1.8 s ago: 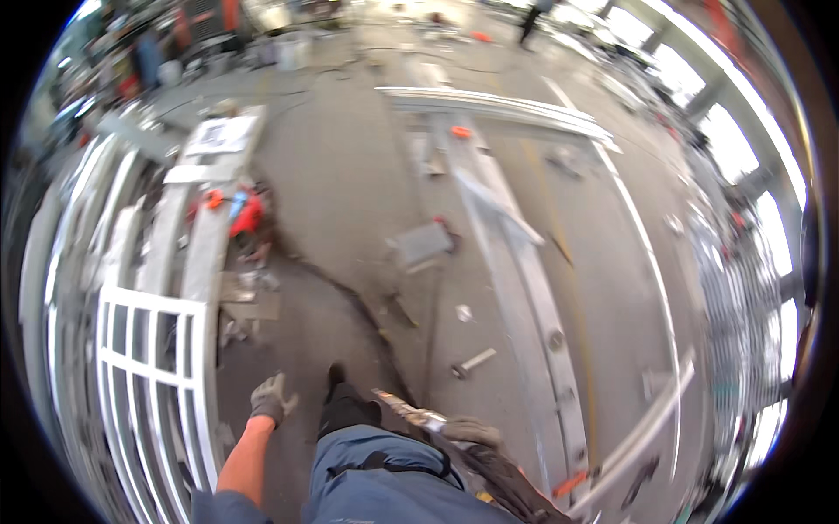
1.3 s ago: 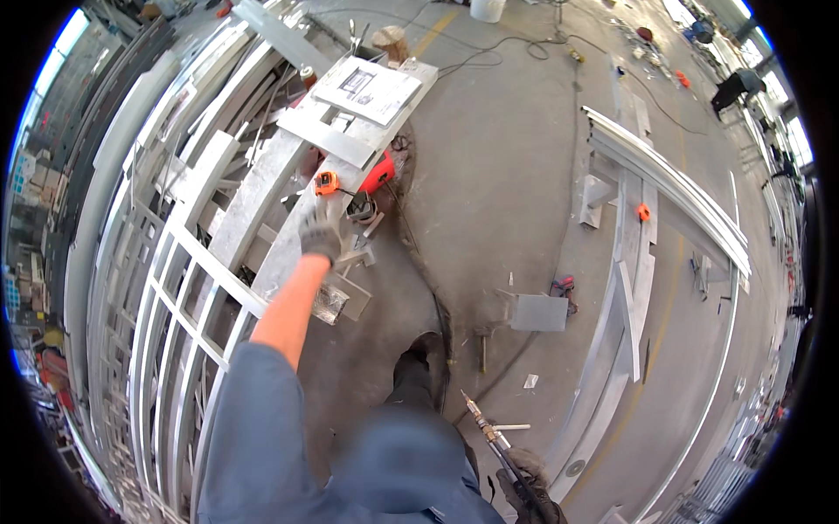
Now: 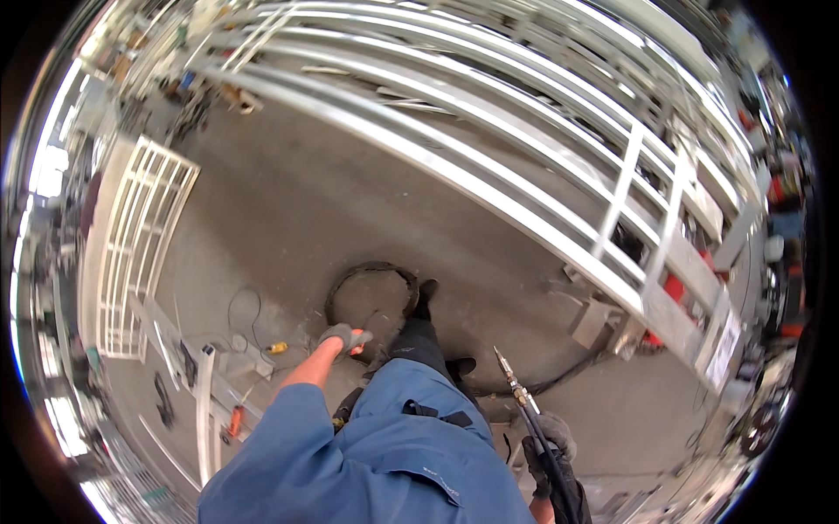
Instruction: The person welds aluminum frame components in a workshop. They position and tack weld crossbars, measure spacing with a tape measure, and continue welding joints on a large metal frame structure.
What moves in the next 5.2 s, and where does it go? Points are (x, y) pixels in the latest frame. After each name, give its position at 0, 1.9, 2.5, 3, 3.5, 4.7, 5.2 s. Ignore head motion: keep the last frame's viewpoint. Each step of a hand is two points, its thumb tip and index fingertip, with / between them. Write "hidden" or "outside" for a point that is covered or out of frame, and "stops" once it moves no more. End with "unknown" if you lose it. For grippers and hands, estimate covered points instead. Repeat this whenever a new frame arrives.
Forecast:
orange tape measure: (357, 342) (173, 166) (194, 40) (194, 31) (212, 29) (270, 13) (264, 14)
welding gun with black hose: (527, 402) (197, 83) (193, 55) (191, 51) (202, 49) (236, 40) (231, 46)
left hand: (374, 340)/(360, 349) (178, 167)/(179, 173) (206, 47)/(212, 50) (198, 45)/(214, 31) (217, 41)/(227, 39) (274, 17)/(276, 18) (268, 18)/(270, 19)
right hand: (527, 440)/(539, 430) (200, 78)/(200, 84) (196, 53)/(204, 48) (198, 45)/(209, 41) (219, 37)/(221, 39) (231, 37)/(238, 33) (228, 41)/(232, 40)

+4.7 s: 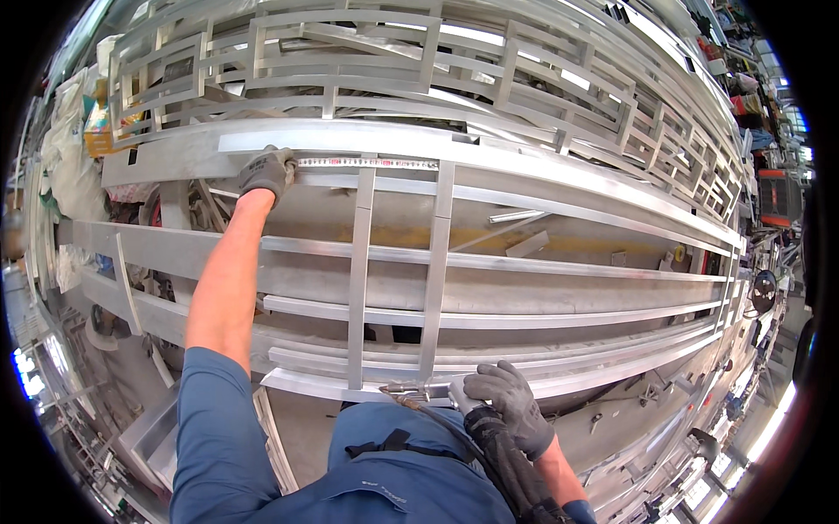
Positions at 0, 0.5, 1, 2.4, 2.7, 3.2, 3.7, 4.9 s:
orange tape measure: (285, 164) (272, 174) (282, 376) (289, 367) stops
welding gun with black hose: (448, 393) (448, 408) (427, 454) (428, 466) (418, 467) (424, 422) stops
left hand: (289, 163)/(290, 160) (279, 175)/(280, 172) (287, 376)/(288, 373) (293, 369)/(295, 365) (293, 369)/(295, 365) (293, 369)/(294, 365) (293, 367)/(294, 362) (292, 365)/(292, 356)
right hand: (473, 416)/(472, 392) (470, 424)/(459, 409) (448, 478)/(433, 458) (451, 484)/(441, 471) (450, 488)/(435, 467) (428, 389)/(438, 373) (431, 389)/(437, 370) (457, 371)/(460, 361)

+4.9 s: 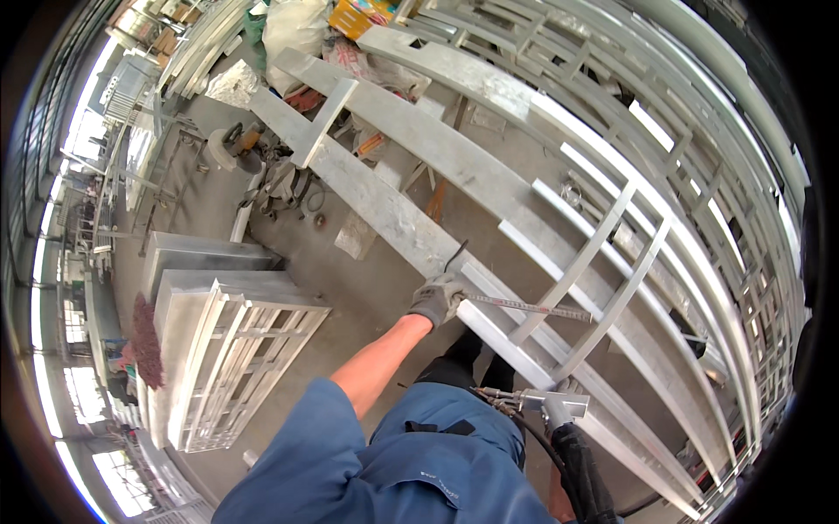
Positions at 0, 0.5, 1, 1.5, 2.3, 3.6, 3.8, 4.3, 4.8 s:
orange tape measure: (451, 295) (325, 189) (311, 174) (404, 215) (514, 372) (471, 309) (472, 312) (470, 314) (454, 268)
short wide aluminum bar: (324, 123) (324, 123) (319, 114) (478, 122) (590, 417) (558, 464) (566, 466) (555, 452) (555, 449)
left hand: (456, 294)/(459, 288) (317, 173)/(320, 176) (309, 155)/(313, 155) (398, 193)/(409, 191) (514, 379)/(517, 381) (478, 310)/(478, 314) (474, 312)/(480, 310) (471, 316)/(478, 310) (459, 273)/(459, 270)
right hand: (548, 399)/(553, 392) (559, 400)/(570, 396) (553, 395)/(568, 391) (559, 330)/(567, 318) (537, 440)/(547, 422) (540, 492)/(557, 465) (550, 490)/(563, 466) (546, 476)/(556, 453) (534, 477)/(550, 449)

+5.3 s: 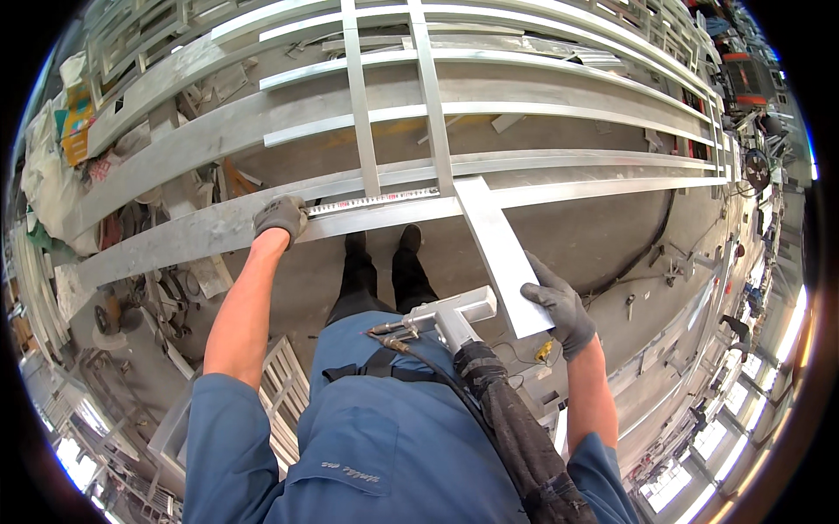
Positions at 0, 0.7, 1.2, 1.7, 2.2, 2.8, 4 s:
left hand: (301, 213)/(301, 210) (300, 214)/(302, 211) (301, 214)/(303, 211) (300, 213)/(302, 211) (300, 213)/(301, 211) (300, 212)/(300, 210) (218, 216)/(190, 205)

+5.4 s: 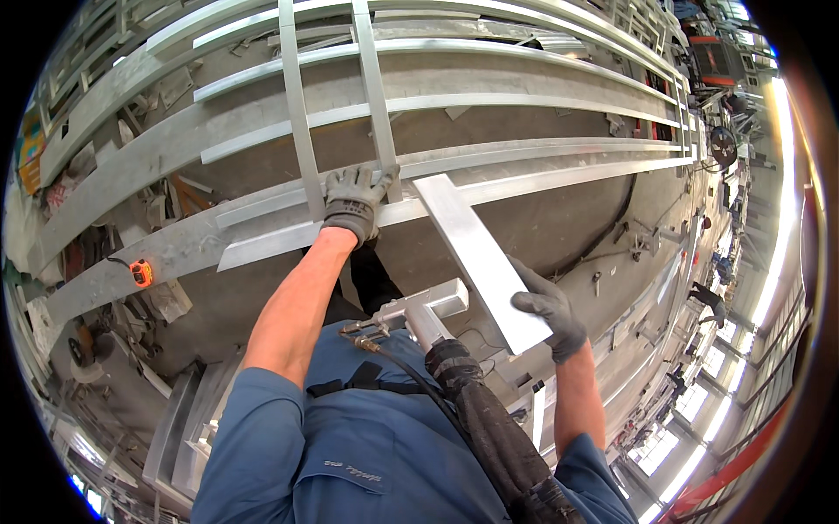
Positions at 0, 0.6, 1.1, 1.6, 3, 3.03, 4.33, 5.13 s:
welding gun with black hose: (419, 308) (419, 308) (419, 308) (419, 308) (419, 308) (419, 308) (419, 308) (478, 189)
short wide aluminum bar: (481, 259) outside (435, 34) stops
left hand: (371, 229)/(394, 170) (375, 208)/(396, 168) (384, 198)/(397, 180) (368, 226)/(380, 192) (367, 221)/(392, 180) (367, 220)/(393, 179) (367, 225)/(394, 179) (363, 231)/(388, 182)
right hand: (521, 300)/(505, 261) (505, 97)/(494, 76) (468, 82)/(469, 79) (438, 134)/(430, 121) (383, 156)/(377, 152) (383, 156)/(377, 152) (383, 156)/(379, 152) (504, 210)/(463, 203)

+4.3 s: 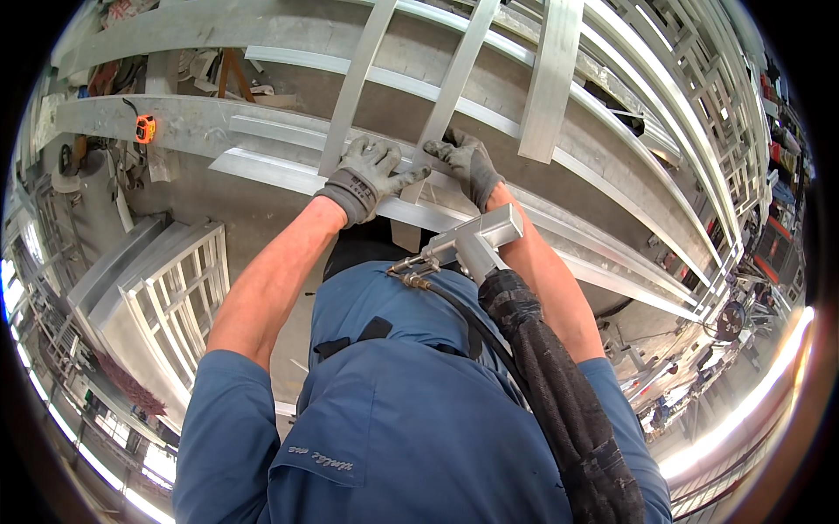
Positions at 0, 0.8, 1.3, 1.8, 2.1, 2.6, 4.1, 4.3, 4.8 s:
welding gun with black hose: (472, 238) (474, 257) (538, 239) (501, 212) (496, 205) (491, 202) (495, 210) (514, 205) (536, 158)
left hand: (373, 198)/(424, 172) (366, 201)/(417, 171) (366, 196)/(412, 174) (369, 196)/(416, 177) (369, 192)/(421, 178) (371, 194)/(422, 178) (373, 189)/(422, 176) (385, 211)/(429, 165) (524, 174)/(530, 126)
right hand: (427, 144)/(427, 136) (496, 289)/(461, 262) (557, 281)/(549, 256) (535, 249)/(521, 223) (531, 241)/(518, 216) (524, 231)/(512, 216) (527, 250)/(517, 225) (545, 241)/(526, 199) (636, 197)/(685, 138)

